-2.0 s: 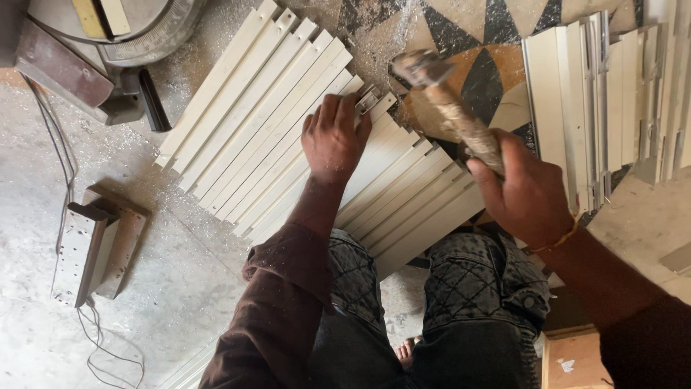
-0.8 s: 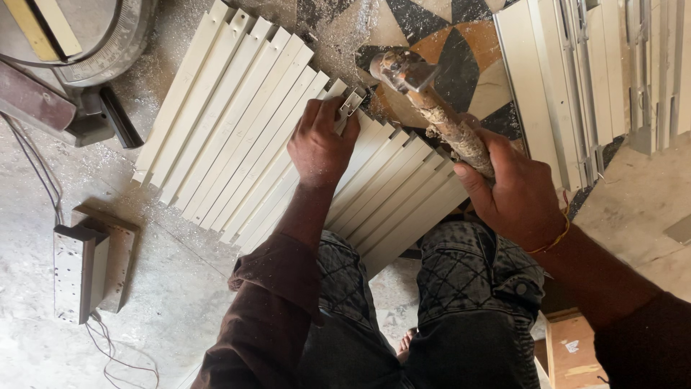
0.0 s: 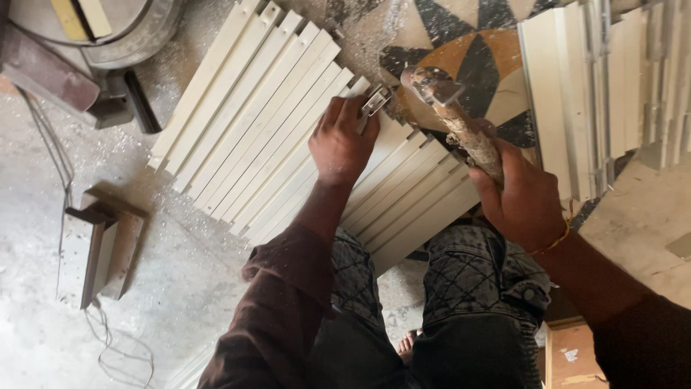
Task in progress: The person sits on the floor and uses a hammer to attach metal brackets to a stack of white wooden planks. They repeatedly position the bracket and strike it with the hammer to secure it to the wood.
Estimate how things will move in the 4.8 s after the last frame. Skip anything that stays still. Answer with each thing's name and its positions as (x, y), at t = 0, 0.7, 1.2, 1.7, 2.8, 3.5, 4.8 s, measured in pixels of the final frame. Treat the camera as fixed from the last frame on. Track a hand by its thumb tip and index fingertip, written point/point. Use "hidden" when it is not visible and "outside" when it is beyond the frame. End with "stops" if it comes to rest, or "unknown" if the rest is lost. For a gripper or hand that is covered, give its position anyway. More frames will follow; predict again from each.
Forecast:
hammer with worn wooden handle: (459, 124) (460, 143) (449, 148) (442, 149) (489, 141) (478, 153) (444, 167)
small metal bracket: (375, 103) (370, 126) (370, 126) (369, 127) (368, 124) (380, 132) (381, 138)
left hand: (373, 117)/(364, 104) (372, 133)/(363, 119) (370, 134)/(361, 122) (370, 134)/(362, 123) (375, 135)/(362, 127) (380, 141)/(369, 134) (381, 144)/(372, 134)
right hand: (471, 174)/(487, 146) (476, 188)/(493, 160) (470, 190)/(484, 162) (464, 192)/(479, 164) (499, 189)/(519, 160) (494, 200)/(509, 172) (470, 201)/(479, 178)

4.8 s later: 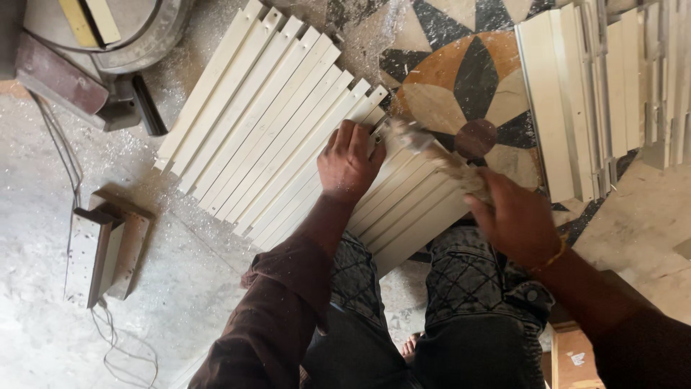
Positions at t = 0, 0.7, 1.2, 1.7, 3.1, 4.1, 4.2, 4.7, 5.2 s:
hammer with worn wooden handle: (443, 162) (476, 156) (466, 164) (438, 172) (479, 168) (505, 168) (511, 158) (495, 180) (443, 217)
small metal bracket: (379, 133) (382, 131) (383, 131) (387, 129) (401, 130) (399, 131) (400, 134) (401, 123) (383, 134)
left hand: (379, 139)/(370, 128) (381, 136)/(370, 133) (383, 138)/(373, 133) (389, 140)/(375, 131) (399, 136)/(387, 131) (398, 135)/(387, 132) (401, 139)/(392, 133) (399, 131)/(390, 127) (385, 145)/(374, 135)
right hand: (468, 196)/(479, 173) (487, 202)/(506, 172) (481, 204)/(496, 175) (466, 207)/(480, 181) (488, 209)/(506, 181) (510, 211)/(529, 183) (515, 207)/(536, 181) (505, 223)/(525, 193) (466, 246)/(474, 212)

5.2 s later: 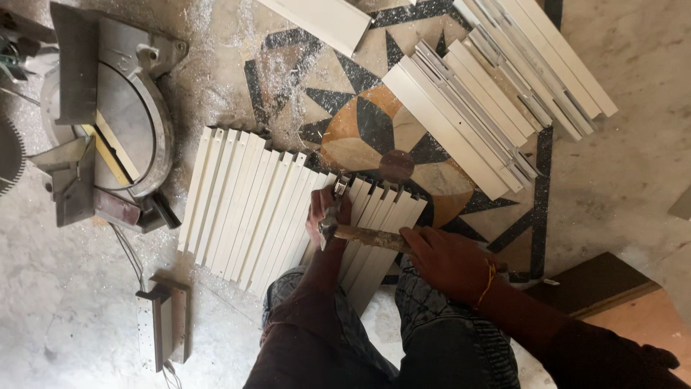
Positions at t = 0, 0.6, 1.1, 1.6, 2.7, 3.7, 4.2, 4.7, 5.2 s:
hammer with worn wooden handle: (376, 238) (373, 234) (428, 233) (653, 153) (598, 89) (633, 143) (360, 276) (356, 253) (352, 255)
small metal bracket: (340, 188) (340, 198) (341, 197) (337, 215) outside (283, 234) (306, 214) stops
left hand: (344, 196)/(333, 191) (344, 202)/(333, 195) (344, 203)/(332, 198) (347, 216)/(334, 211) outside (292, 236)/(279, 230) (311, 220)/(298, 212) stops
right hand: (410, 260)/(406, 230) (403, 257)/(402, 232) (454, 256)/(460, 235) (633, 195)/(662, 192) (547, 142)/(614, 80) (613, 180)/(628, 150) (360, 302)/(355, 270) (371, 289)/(375, 260) (371, 290)/(374, 260)

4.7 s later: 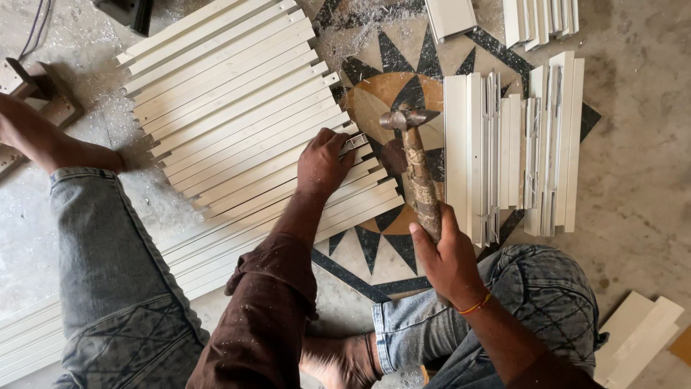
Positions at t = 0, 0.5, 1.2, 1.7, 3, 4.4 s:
hammer with worn wooden handle: (421, 184) (407, 188) (396, 182) (430, 189) (426, 192) (450, 198)
right hand: (415, 225)/(425, 204) (405, 230)/(418, 206) (398, 227)/(414, 202) (418, 235)/(434, 213) (419, 233)/(434, 211) (429, 238)/(438, 221)

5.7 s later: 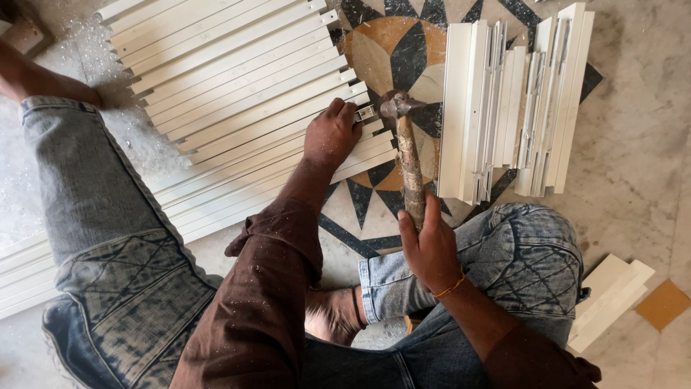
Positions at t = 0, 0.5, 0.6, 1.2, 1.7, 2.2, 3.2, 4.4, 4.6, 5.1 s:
hammer with worn wooden handle: (409, 164) (403, 162) (398, 163) (469, 182) (444, 192) (435, 187) (443, 123) (470, 118) (467, 121) (460, 125)
small metal bracket: (365, 112) (365, 115) (367, 114) (364, 118) (369, 121) (371, 122) (371, 123) (376, 131) stops
left hand: (359, 124)/(353, 108) (361, 126)/(353, 112) (361, 126)/(354, 113) (362, 129)/(355, 116) (365, 131)/(360, 117) (365, 132)/(359, 119) (366, 134)/(360, 121) (372, 141)/(367, 128) stops
right hand: (403, 214)/(421, 191) (396, 210)/(416, 184) (393, 207)/(412, 182) (447, 211)/(449, 199) (425, 220)/(430, 204) (420, 220)/(432, 195) (463, 150)/(474, 136) (489, 147)/(503, 139) (487, 148)/(500, 140) (483, 150)/(496, 140)

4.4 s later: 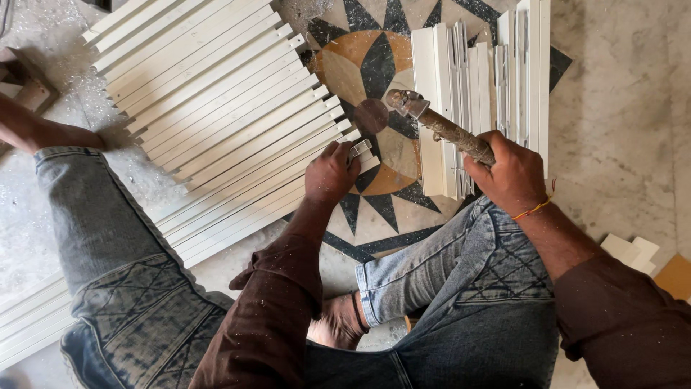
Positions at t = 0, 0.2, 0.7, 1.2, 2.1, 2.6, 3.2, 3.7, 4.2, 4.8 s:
hammer with worn wooden handle: (445, 128) (442, 130) (436, 135) (420, 152) (412, 154) (435, 132) (432, 128) (430, 130) (426, 134) (411, 163)
right hand: (467, 153)/(479, 144) (465, 155)/(477, 146) (461, 157)/(473, 146) (448, 172)/(461, 160) (446, 170)/(454, 160) (459, 156)/(471, 146) (457, 152)/(467, 140) (454, 154)/(465, 142) (454, 156)/(463, 143) (443, 178)/(453, 163)

